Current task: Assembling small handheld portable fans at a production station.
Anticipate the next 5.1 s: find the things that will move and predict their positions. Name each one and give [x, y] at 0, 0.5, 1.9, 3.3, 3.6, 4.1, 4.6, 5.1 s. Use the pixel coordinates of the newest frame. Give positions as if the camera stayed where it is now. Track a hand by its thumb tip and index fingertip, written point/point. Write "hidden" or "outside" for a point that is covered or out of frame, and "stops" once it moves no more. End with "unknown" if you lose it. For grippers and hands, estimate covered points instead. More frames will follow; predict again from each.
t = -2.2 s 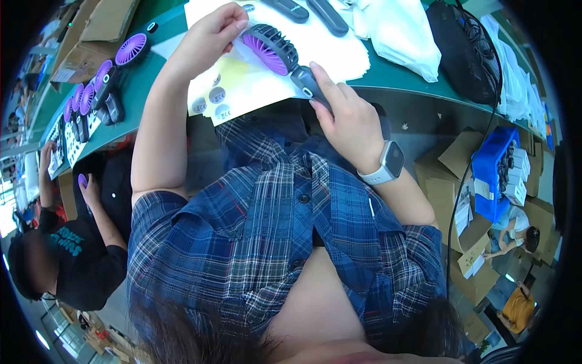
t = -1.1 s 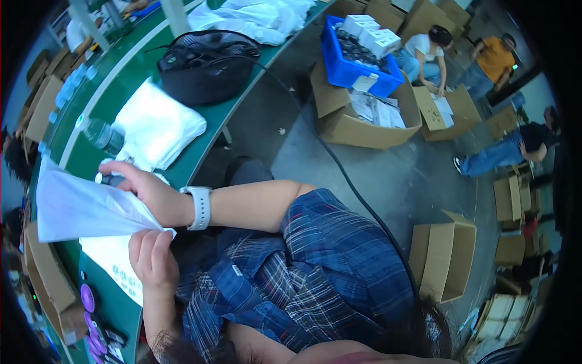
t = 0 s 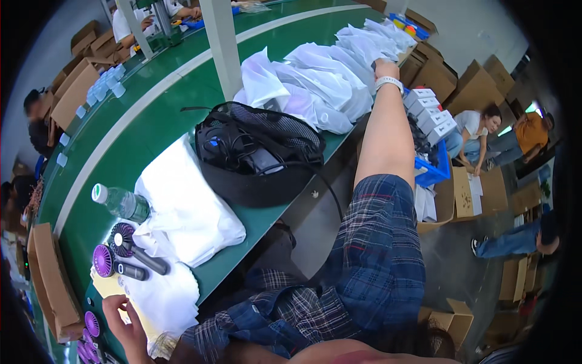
purple and gray handheld fan: [96, 337] [96, 337] [96, 337] [130, 348] [138, 349] [148, 352] stops
round silver CE sticker: hidden hidden hidden hidden [144, 354] [130, 359] [131, 362] [133, 351]
left hand: [126, 307]/[124, 302] [126, 300]/[126, 294] [114, 350]/[110, 351] [136, 363]/[131, 343] outside/[137, 344] outside/[147, 347] stops
right hand: [378, 60]/[378, 66] [376, 77]/[387, 84] unknown

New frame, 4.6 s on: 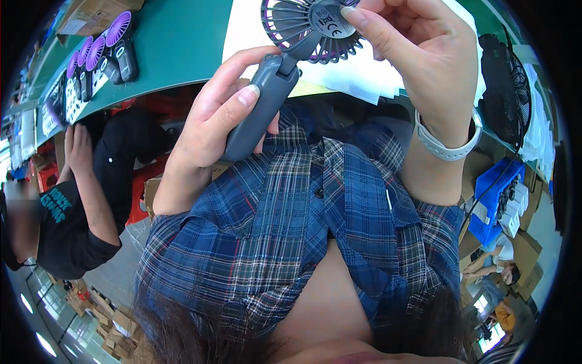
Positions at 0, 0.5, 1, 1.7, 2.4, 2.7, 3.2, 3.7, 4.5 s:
purple and gray handheld fan: [291, 59] [291, 61] [307, 56] [295, 26] [469, 83] [467, 84] [467, 79] [433, 54] [449, 71]
round silver CE sticker: [333, 19] [336, 20] [337, 25] outside hidden hidden hidden hidden hidden
white protective sleeve: hidden hidden hidden hidden [355, 50] [338, 31] [333, 49] outside [317, 24]
left hand: [256, 90]/[278, 54] [257, 91]/[276, 52] [268, 93]/[275, 55] [276, 75]/[265, 20] [329, 63]/[333, 54] outside [310, 71]/[310, 58] outside [324, 40]/[316, 36]
right hand: [401, 35]/[409, 31] [354, 14]/[367, 13] [346, 22]/[353, 20] [360, 39]/[369, 12] [474, 117]/[431, 65] [476, 119]/[435, 72] [468, 110]/[439, 69] [420, 96]/[446, 73] [446, 119]/[418, 92]

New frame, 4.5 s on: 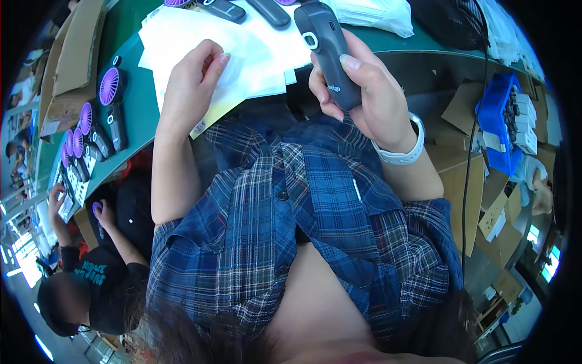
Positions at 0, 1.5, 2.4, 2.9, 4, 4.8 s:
purple and gray handheld fan: [311, 14] [208, 69] [203, 59] [202, 65] [377, 116] hidden
white protective sleeve: [214, 50] [145, 62] [146, 63] [161, 62] [389, 127] [387, 184]
left hand: [226, 59]/[220, 59] [136, 57]/[138, 52] [180, 66]/[179, 65] [152, 54]/[153, 52] [307, 136]/[313, 133] [309, 144]/[315, 137]
right hand: [345, 61]/[311, 54] [229, 89]/[236, 72] [243, 73]/[239, 47] [239, 82]/[234, 57] [421, 142]/[415, 117] [393, 180]/[393, 182]

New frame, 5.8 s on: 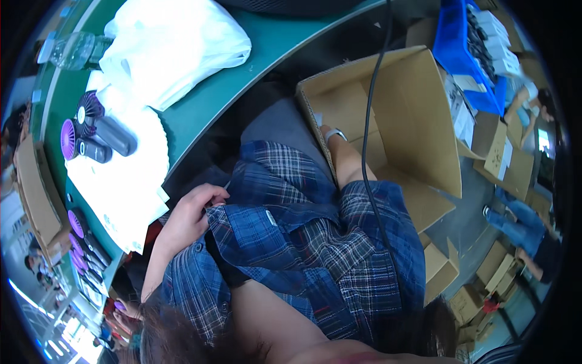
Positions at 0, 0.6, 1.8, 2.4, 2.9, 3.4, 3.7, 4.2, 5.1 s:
purple and gray handheld fan: [85, 237] [85, 237] [90, 245] [101, 244] [106, 244] [117, 249] [120, 254] [120, 256] [111, 242]
round silver CE sticker: hidden hidden hidden hidden hidden [92, 245] [94, 253] [93, 244] [93, 226]
left hand: [212, 209]/[225, 196] [195, 245]/[202, 222] [95, 264]/[94, 241] [107, 265]/[107, 240] [109, 265]/[110, 239] [118, 273]/[120, 243] [120, 278]/[123, 246] [120, 281]/[124, 247] [127, 276]/[117, 238]
right hand: [313, 128]/[316, 130] [345, 134]/[344, 141] [119, 205]/[114, 201] [111, 215]/[109, 208] [109, 214]/[107, 209] [89, 243]/[85, 238] [88, 250]/[84, 245] unknown

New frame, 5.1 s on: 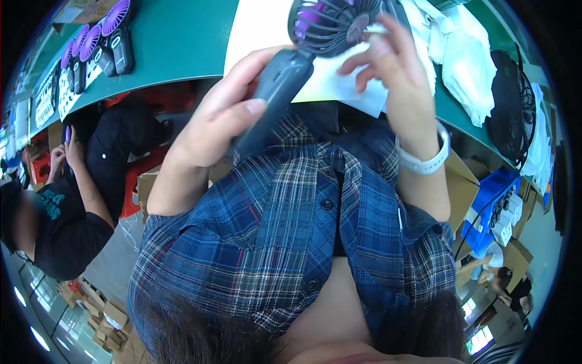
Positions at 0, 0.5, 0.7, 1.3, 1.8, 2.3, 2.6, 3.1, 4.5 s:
purple and gray handheld fan: [305, 53] [472, 63] [473, 76] [472, 85] [405, 75] [337, 66] [338, 62] [435, 75] hidden
white protective sleeve: hidden [346, 68] [350, 56] outside outside [238, 11] [304, 43] [436, 96] hidden
purple and gray handheld fan: hidden hidden hidden hidden hidden hidden [109, 48] [109, 48] [151, 13]
left hand: [276, 106]/[294, 57] [343, 84]/[358, 63] [327, 78]/[333, 63] unknown
right hand: [366, 50]/[351, 26] [480, 98]/[436, 53] [487, 112]/[442, 68] [475, 131]/[447, 87] [406, 123]/[412, 81] [354, 109]/[365, 70] [355, 104]/[369, 65] [445, 103]/[465, 83] [424, 184]/[423, 186]

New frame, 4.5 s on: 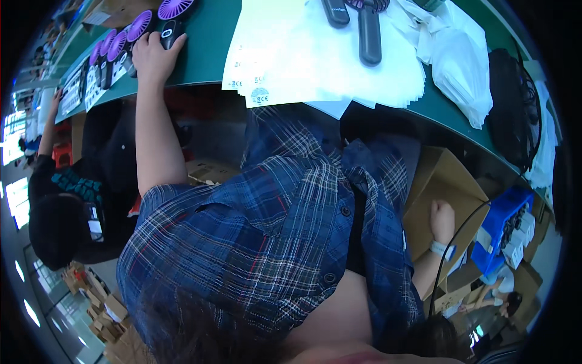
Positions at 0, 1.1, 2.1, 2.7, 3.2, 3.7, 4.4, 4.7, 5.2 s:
purple and gray handheld fan: [172, 23] [165, 16] [310, 112] [284, 130] [288, 96] [174, 127] [350, 121] [417, 130] [440, 132]
round silver CE sticker: hidden hidden [365, 74] [370, 71] [390, 49] hidden hidden hidden hidden
left hand: [179, 36]/[156, 35] [170, 35]/[194, 24] [263, 102]/[312, 95] [271, 97]/[315, 90] [290, 74]/[335, 88] [251, 52]/[303, 48] [300, 92]/[310, 59] [323, 90]/[330, 76] [302, 67]/[308, 60]
right hand: [430, 201]/[429, 203] [271, 50]/[277, 45] [384, 73]/[392, 66] [383, 67]/[393, 66] [391, 58]/[373, 37] [298, 134]/[279, 99] [373, 103]/[354, 52] [419, 97]/[386, 81] [427, 113]/[386, 79]

